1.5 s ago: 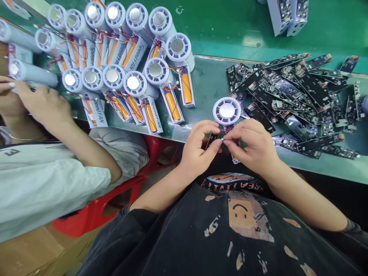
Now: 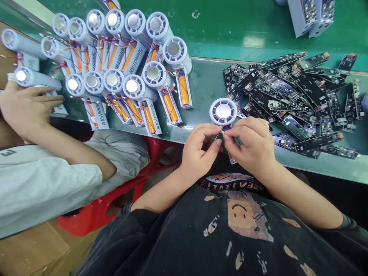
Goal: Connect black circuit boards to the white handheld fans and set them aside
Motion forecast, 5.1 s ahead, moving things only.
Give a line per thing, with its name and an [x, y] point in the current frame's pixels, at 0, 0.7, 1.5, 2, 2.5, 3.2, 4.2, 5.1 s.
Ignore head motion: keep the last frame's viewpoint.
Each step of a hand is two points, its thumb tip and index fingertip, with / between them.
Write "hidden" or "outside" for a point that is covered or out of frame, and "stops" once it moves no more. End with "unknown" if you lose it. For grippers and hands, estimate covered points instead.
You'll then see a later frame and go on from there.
black circuit board: [219, 136] [220, 144] [243, 145] [241, 149] [238, 146] [242, 144] [243, 143] [240, 142]
left hand: [221, 140]/[222, 133] [222, 147]/[227, 141] [223, 144]/[228, 119] [223, 146]/[230, 119] [220, 134]/[222, 125] [221, 122]/[241, 108] [214, 134]/[222, 123] [217, 124]/[236, 92]
right hand: [228, 133]/[227, 141] [224, 138]/[229, 139] [234, 147]/[229, 146] [236, 148]/[228, 150] [230, 140]/[227, 148] [231, 134]/[231, 143] [233, 132]/[233, 142] [227, 130]/[231, 140]

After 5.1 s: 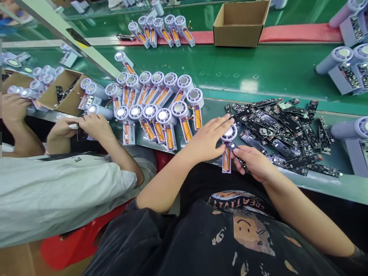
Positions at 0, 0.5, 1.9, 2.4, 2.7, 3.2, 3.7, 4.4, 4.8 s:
white handheld fan with orange battery: [228, 146] [222, 146] [228, 149] [227, 150] [223, 148] [310, 137] [345, 145] [360, 133] [360, 133]
black circuit board: [239, 158] [234, 153] [240, 156] [236, 155] [232, 153] [326, 162] [352, 156] outside outside
left hand: [221, 144]/[235, 122] [220, 150]/[220, 135] [226, 152]/[228, 148] [226, 152]/[228, 149] [222, 152]/[229, 144] [220, 150]/[234, 133] [238, 148]/[256, 140] [233, 156]/[238, 148] [180, 137]/[193, 132]
right hand: [229, 148]/[232, 157] [234, 155]/[229, 149] [237, 159]/[238, 145] [236, 161]/[237, 148] [233, 158]/[235, 150] [313, 156]/[312, 146] [343, 158]/[345, 155] [349, 153]/outside [309, 160]/[329, 139]

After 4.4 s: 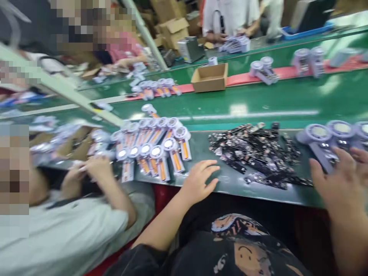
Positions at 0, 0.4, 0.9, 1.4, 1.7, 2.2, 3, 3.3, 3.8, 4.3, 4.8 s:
white handheld fan with orange battery: [173, 153] [171, 153] [210, 172] [211, 174] [210, 174] [214, 170] [207, 178] [209, 180] [208, 179] stops
black circuit board: hidden hidden hidden [248, 180] [196, 191] [197, 188] [193, 184] [194, 185] [190, 186] [191, 186] [197, 188]
left hand: [214, 178]/[218, 171] [169, 168]/[180, 162] [227, 183]/[229, 179] [207, 202]/[212, 195] [201, 190]/[201, 189] [206, 188]/[207, 182] [203, 183]/[202, 190] [203, 182]/[203, 189] [201, 184]/[201, 185] [199, 183]/[201, 186] [198, 188]/[205, 188]
right hand: [306, 160]/[325, 145] [280, 171]/[289, 150] [239, 173]/[241, 163] [241, 174]/[243, 176] [217, 193]/[214, 189] [213, 172]/[215, 166] [206, 184]/[203, 184] [207, 183]/[204, 184] [205, 183]/[205, 185] [204, 182]/[204, 185] [201, 183]/[203, 186]

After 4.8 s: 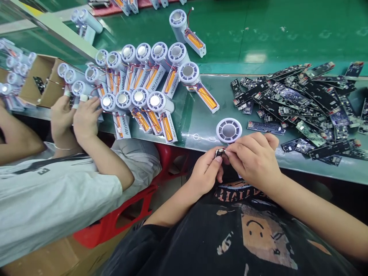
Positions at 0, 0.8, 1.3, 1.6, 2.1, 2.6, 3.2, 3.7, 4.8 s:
black circuit board: [219, 154] [220, 157] [221, 158] [222, 157] [218, 158] hidden hidden hidden [224, 160]
left hand: [223, 155]/[229, 154] [224, 158]/[225, 148] [225, 160]/[229, 150] [227, 159]/[230, 149] [221, 159]/[227, 151] [230, 165]/[241, 158] [238, 149]/[235, 153] [232, 156]/[237, 156] [232, 164]/[243, 141]
right hand: [227, 150]/[229, 152] [229, 148]/[231, 155] [228, 150]/[230, 156] [230, 150]/[231, 146] [253, 143]/[249, 141] [248, 138]/[247, 139] [242, 144]/[242, 148] [249, 137]/[251, 141] [240, 158]/[233, 162]

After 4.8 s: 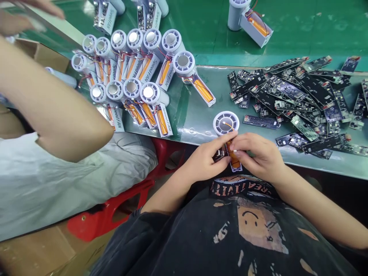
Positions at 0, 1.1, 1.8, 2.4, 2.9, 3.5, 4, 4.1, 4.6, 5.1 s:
black circuit board: [219, 154] [212, 161] [217, 155] [220, 154] [220, 151] [219, 149] [220, 150] stops
left hand: [228, 157]/[239, 135] [223, 151]/[219, 147] [218, 156]/[222, 148] [221, 157]/[225, 151] [220, 155]/[223, 149] [220, 153]/[220, 146] [221, 153]/[223, 147] [221, 153]/[224, 147] [222, 154]/[225, 148] [224, 156]/[228, 146]
right hand: [235, 151]/[228, 155] [227, 148]/[225, 150] [230, 149]/[231, 158] [229, 149]/[232, 159] [230, 154]/[237, 144] [230, 148]/[227, 151] [229, 148]/[227, 155] [229, 148]/[228, 156] [229, 146]/[229, 152] [231, 144]/[235, 146]

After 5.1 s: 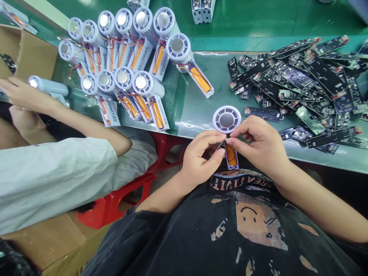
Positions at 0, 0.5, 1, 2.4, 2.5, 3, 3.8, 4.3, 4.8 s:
white handheld fan with orange battery: [229, 136] [232, 128] [231, 118] [237, 112] [238, 113] [236, 111] [236, 116] [236, 118] [238, 117]
black circuit board: [220, 146] [233, 147] [243, 142] [243, 140] [243, 142] [243, 139] [243, 145] [266, 135] [266, 134]
white handheld fan with orange battery: [361, 8] [361, 8] [361, 8] [253, 19] [226, 36] [187, 66] stops
left hand: [223, 150]/[226, 140] [213, 175]/[229, 123] [227, 135]/[237, 116] [232, 126]/[245, 119] [233, 127]/[245, 120] [234, 129]/[246, 118] [233, 125]/[242, 121] [242, 132]/[239, 121] [238, 125]/[240, 123]
right hand: [230, 138]/[234, 140] [230, 150]/[238, 157] [235, 140]/[234, 142] [237, 39]/[244, 36] [224, 48]/[230, 46] [181, 69]/[200, 75] [234, 139]/[243, 145] [253, 123]/[256, 134] [250, 125]/[260, 137]

